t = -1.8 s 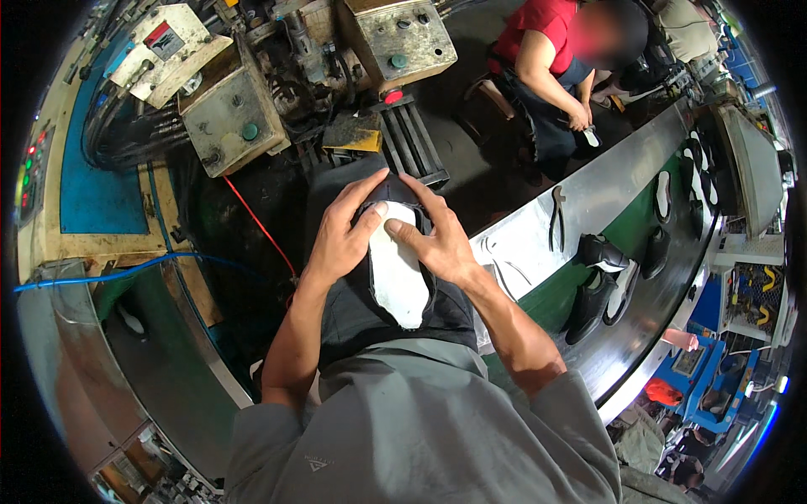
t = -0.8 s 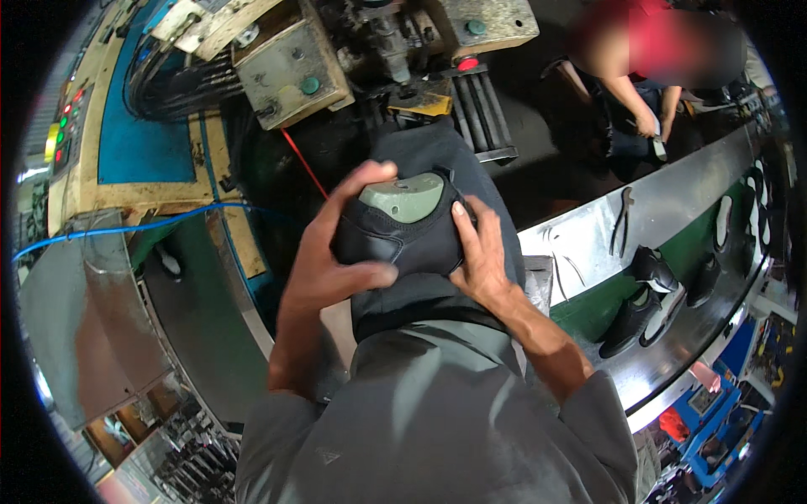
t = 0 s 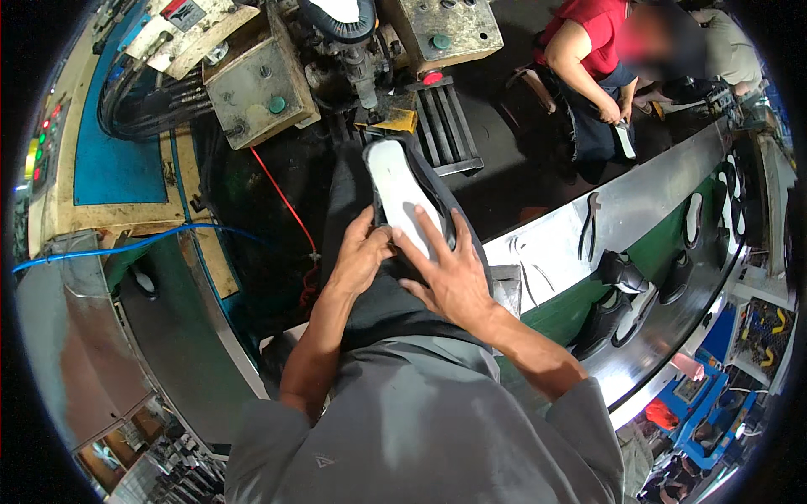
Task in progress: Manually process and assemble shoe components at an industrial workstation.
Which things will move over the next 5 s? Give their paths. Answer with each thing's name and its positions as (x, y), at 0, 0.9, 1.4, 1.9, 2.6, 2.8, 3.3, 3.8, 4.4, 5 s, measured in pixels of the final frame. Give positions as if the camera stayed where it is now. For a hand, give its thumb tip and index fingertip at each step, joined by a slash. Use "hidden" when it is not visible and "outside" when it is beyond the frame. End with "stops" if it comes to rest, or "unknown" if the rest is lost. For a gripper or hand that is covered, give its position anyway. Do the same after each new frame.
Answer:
black shoe with white insole: (406, 208) (400, 231) (417, 236) (429, 245) (471, 190) (478, 92) outside outside outside outside
black shoe with white insole: (338, 15) (338, 15) (338, 15) (338, 15) (338, 15) outside (247, 154) (275, 237) (307, 184) (299, 155)
left hand: (388, 228)/(392, 202) (382, 175)/(390, 152) (384, 180)/(407, 159) (423, 203)/(415, 176) (318, 76)/(313, 69) outside (209, 169)/(262, 141) (246, 247)/(294, 227) (284, 191)/(324, 187) (274, 172)/(322, 163)
right hand: (411, 273)/(408, 217) (428, 296)/(422, 257) (439, 192)/(428, 162) (434, 199)/(437, 174) (464, 271)/(469, 220) (467, 206)/(465, 144) (335, 28)/outside (321, 38)/outside outside outside

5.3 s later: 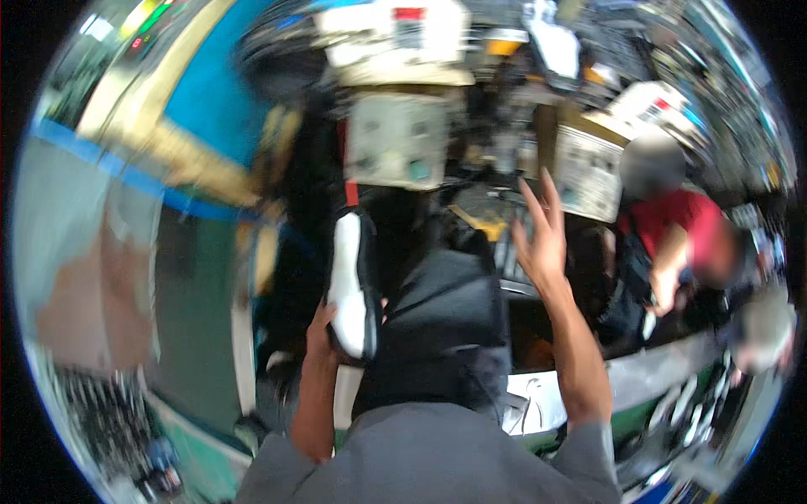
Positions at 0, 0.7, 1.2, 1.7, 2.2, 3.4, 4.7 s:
black shoe with white insole: (555, 53) (555, 53) (555, 53) (555, 53) hidden hidden (551, 125)
black shoe with white insole: (353, 285) (195, 234) (195, 234) (195, 234) (195, 234) (195, 234) hidden
black shoe with white insole: hidden hidden (531, 466) (546, 475) (519, 389) (484, 341) (586, 302)
left hand: (333, 306)/(349, 283) (311, 246)/(311, 231) (442, 285)/(448, 278) (559, 379)/(558, 375) (533, 326)/(543, 311) (484, 290)/(482, 265) (533, 107)/(528, 101)
right hand: (521, 222)/(525, 186) (545, 381)/(555, 365) (501, 479)/(515, 482) (508, 478)/(519, 470) (486, 395)/(522, 365) (462, 387)/(493, 343) (540, 360)/(560, 330)

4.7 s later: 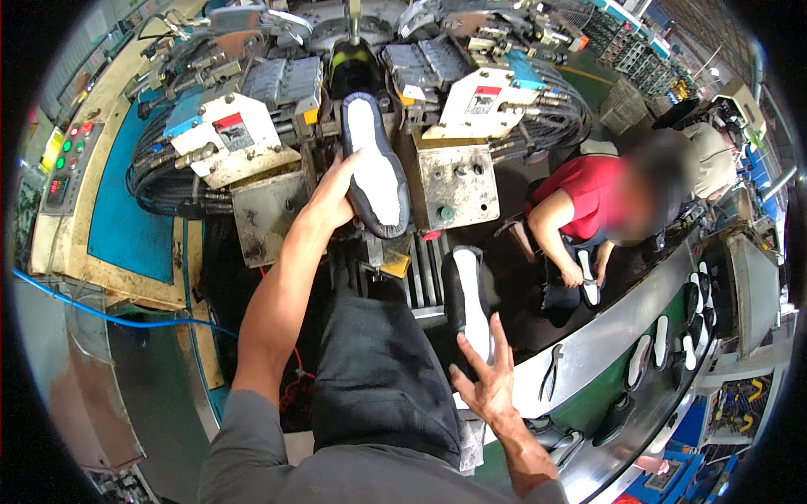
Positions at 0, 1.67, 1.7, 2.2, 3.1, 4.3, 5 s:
black shoe with white insole: (375, 164) (321, 310) (322, 309) (305, 309) hidden (143, 333) (143, 333)
black shoe with white insole: (469, 306) (353, 86) (352, 85) (341, 75) (377, 220) stops
black shoe with white insole: (545, 432) hidden hidden hidden hidden (530, 431) (416, 380)
left hand: (360, 153)/(362, 147) (297, 316)/(336, 314) (297, 314)/(336, 312) (282, 323)/(321, 307) (257, 319)/(254, 306) (462, 390)/(464, 381) (421, 367)/(410, 329)
right hand: (455, 372)/(458, 339) (348, 125)/(344, 90) (347, 124)/(344, 90) (336, 116)/(334, 79) (497, 393)/(501, 377) (550, 430)/(560, 421) (420, 416)/(440, 382)

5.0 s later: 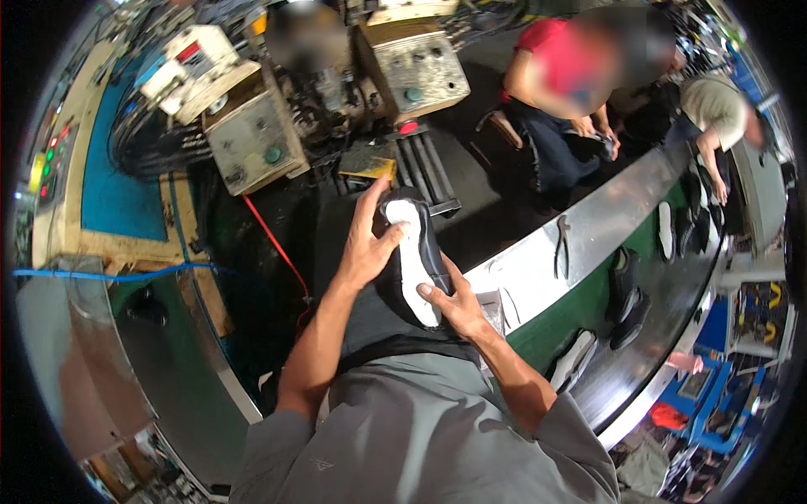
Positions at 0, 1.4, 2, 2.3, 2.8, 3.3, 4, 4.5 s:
black shoe with white insole: (414, 258) (408, 275) (406, 277) (405, 277) (403, 275) (392, 278) (369, 274) (345, 261)
left hand: (407, 224)/(389, 188) (392, 232)/(393, 203) (400, 234)/(401, 208) (394, 238)/(397, 212) (376, 245)/(388, 215) (383, 254)/(372, 220) (361, 282)/(358, 234) (318, 240)/(315, 229)
right hand: (420, 289)/(439, 256) (407, 240)/(411, 216) (416, 261)/(414, 219) (407, 257)/(418, 219) (427, 239)/(415, 216) (390, 280)/(413, 239) (394, 303)/(397, 254) (378, 312)/(340, 277)

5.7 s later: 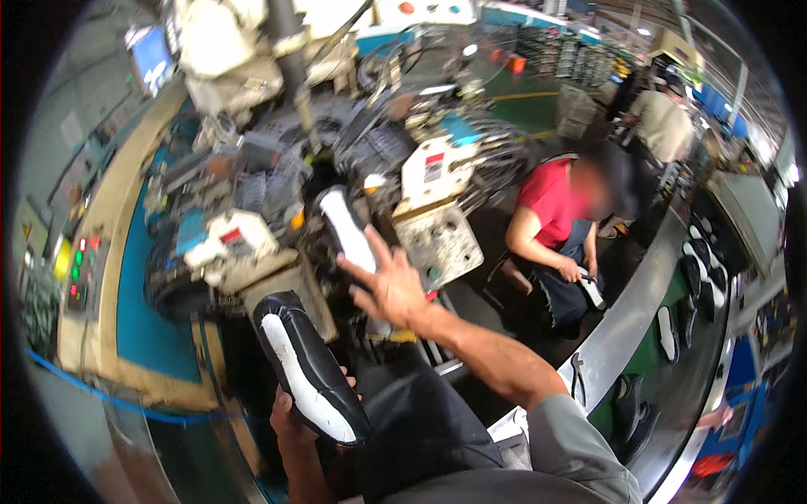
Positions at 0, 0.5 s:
black shoe with white insole: (310, 369) (295, 432)
left hand: (280, 389)/(318, 355) (268, 452)/(298, 422)

